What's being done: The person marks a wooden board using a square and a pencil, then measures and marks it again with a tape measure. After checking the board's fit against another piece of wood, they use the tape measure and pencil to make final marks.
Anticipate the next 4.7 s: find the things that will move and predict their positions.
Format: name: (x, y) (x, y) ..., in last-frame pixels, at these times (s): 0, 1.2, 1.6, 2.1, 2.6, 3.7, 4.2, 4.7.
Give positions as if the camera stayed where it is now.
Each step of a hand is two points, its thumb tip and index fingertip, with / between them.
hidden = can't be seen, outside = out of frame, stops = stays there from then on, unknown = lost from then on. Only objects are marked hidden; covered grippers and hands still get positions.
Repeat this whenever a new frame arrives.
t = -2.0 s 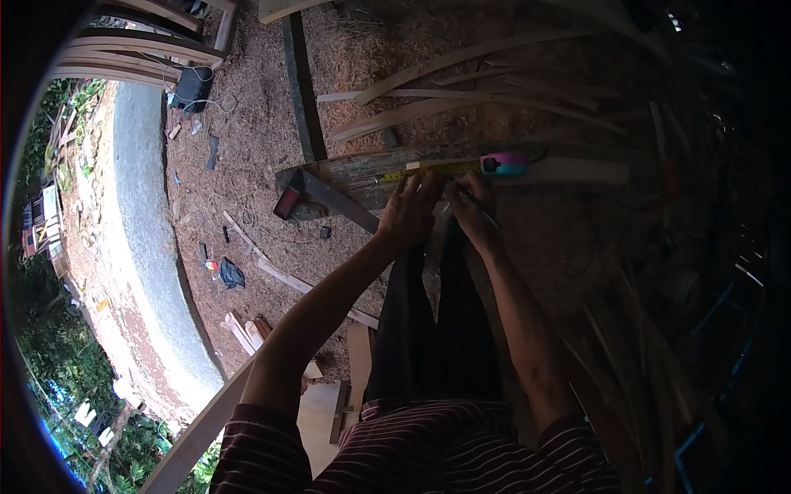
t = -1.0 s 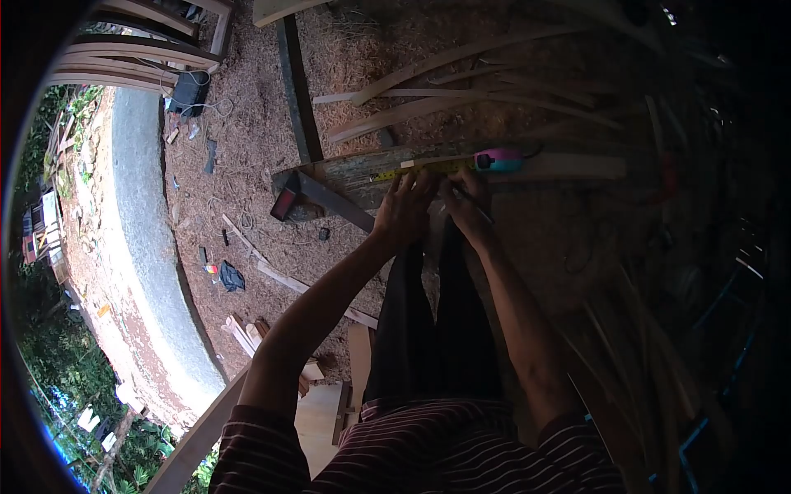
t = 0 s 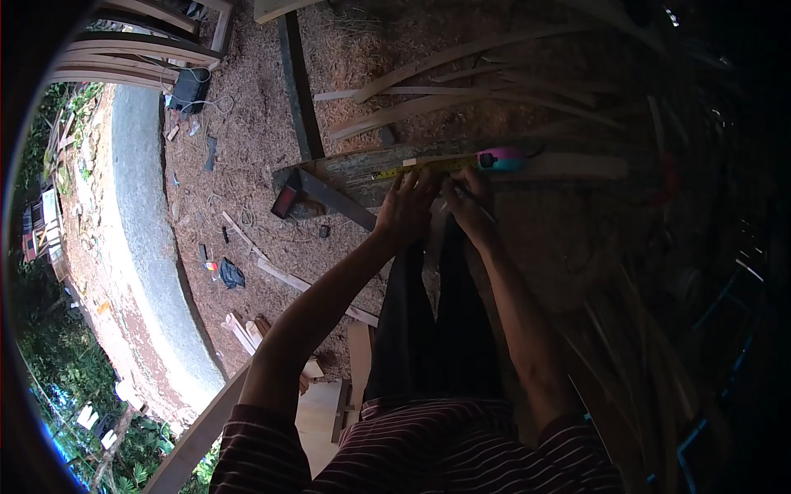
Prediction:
pink and teal tape measure: (499, 159) (495, 161) (489, 160) (487, 160) (488, 160) (491, 165) (579, 185) (645, 200)
dark pencil: (475, 201) hidden hidden hidden hidden (546, 152) hidden hidden
left hand: (425, 210)/(440, 171) (411, 192)/(421, 167) (378, 173)/(370, 164) (381, 176)/(377, 172) (400, 171)/(391, 168) (483, 174)/(484, 156) (576, 169)/(563, 153) (642, 192)/(638, 177)
right hand: (449, 180)/(455, 183) (479, 161)/(499, 143) (479, 158)/(502, 145) (475, 162)/(497, 146) (478, 161)/(496, 146) (489, 166)/(503, 152) (584, 201)/(584, 173) (646, 210)/(658, 192)

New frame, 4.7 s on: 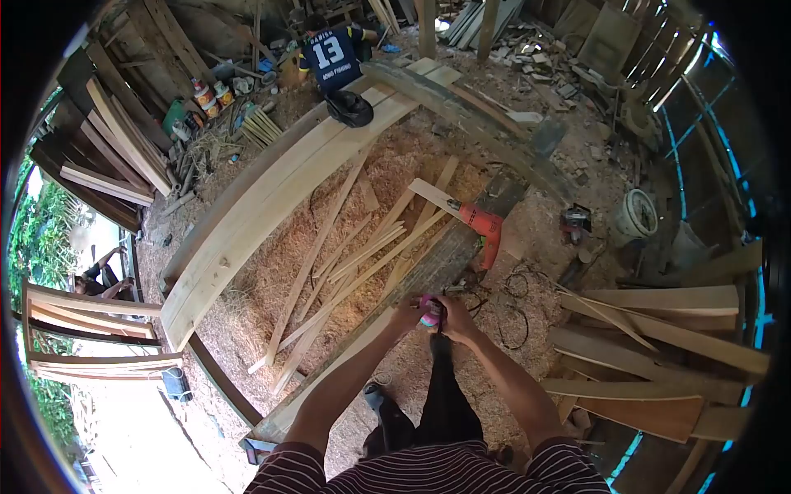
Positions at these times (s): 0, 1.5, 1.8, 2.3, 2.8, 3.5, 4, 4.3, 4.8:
pink and teal tape measure: (430, 312) hidden hidden hidden hidden hidden (417, 292) stops
dark pencil: hidden hidden hidden (271, 448) (262, 428) (261, 442) (275, 436) (285, 427) (297, 431)
metal try square with red handle: (260, 447) (260, 447) (260, 447) (260, 447) (260, 447) (266, 455) (281, 447) (284, 442) (287, 435)
left hand: (426, 307)/(420, 294) (362, 434)/(359, 429) (342, 481)/(342, 476) outside (256, 473)/(251, 469) (260, 460)/(252, 455) (263, 444)/(255, 437) (264, 447)/(257, 442) (263, 434)/(256, 428)
right hand: (428, 327)/(429, 298) (448, 345)/(453, 335) (377, 385)/(380, 372) (280, 460)/(284, 450) (268, 438)/(275, 434) (265, 447)/(271, 442) (278, 442)/(285, 435) (291, 437)/(298, 432) (303, 440)/(310, 438)

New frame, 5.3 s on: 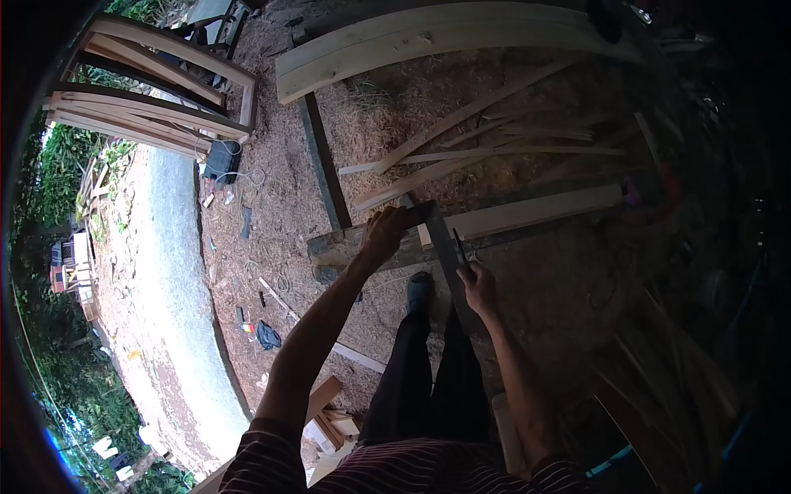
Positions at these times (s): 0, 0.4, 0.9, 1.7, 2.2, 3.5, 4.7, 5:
left hand: (405, 232)/(406, 213) (409, 225)/(413, 205) (443, 243)/(436, 198) (446, 241)/(438, 197) (446, 242)/(439, 198) (447, 242)/(438, 196) (430, 214)/(445, 197) (426, 215)/(441, 198)

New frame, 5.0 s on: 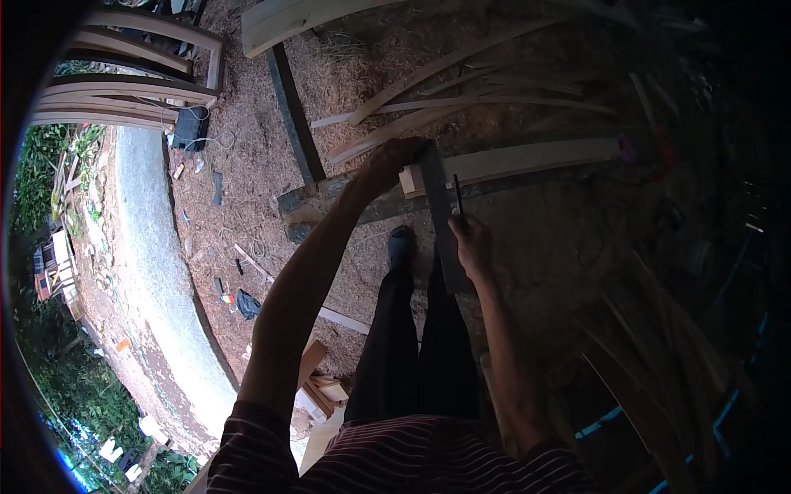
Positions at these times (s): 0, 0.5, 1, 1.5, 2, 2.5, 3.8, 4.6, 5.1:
left hand: (409, 159)/(425, 140) (399, 159)/(416, 142) (401, 161)/(420, 142) (398, 161)/(422, 142) (399, 161)/(421, 143) (408, 167)/(424, 144) (426, 176)/(422, 143) (426, 176)/(421, 142) (417, 174)/(424, 143)

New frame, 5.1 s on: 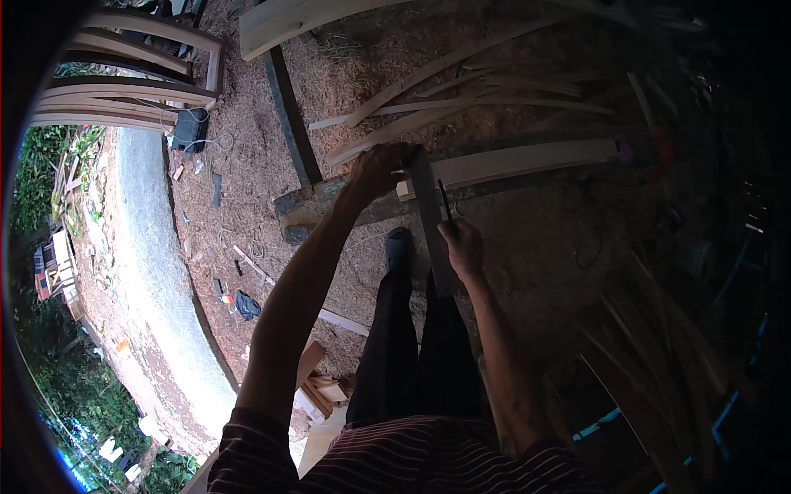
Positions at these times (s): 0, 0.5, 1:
left hand: (410, 177)/(417, 146) (408, 159)/(414, 147) (416, 178)/(414, 150)

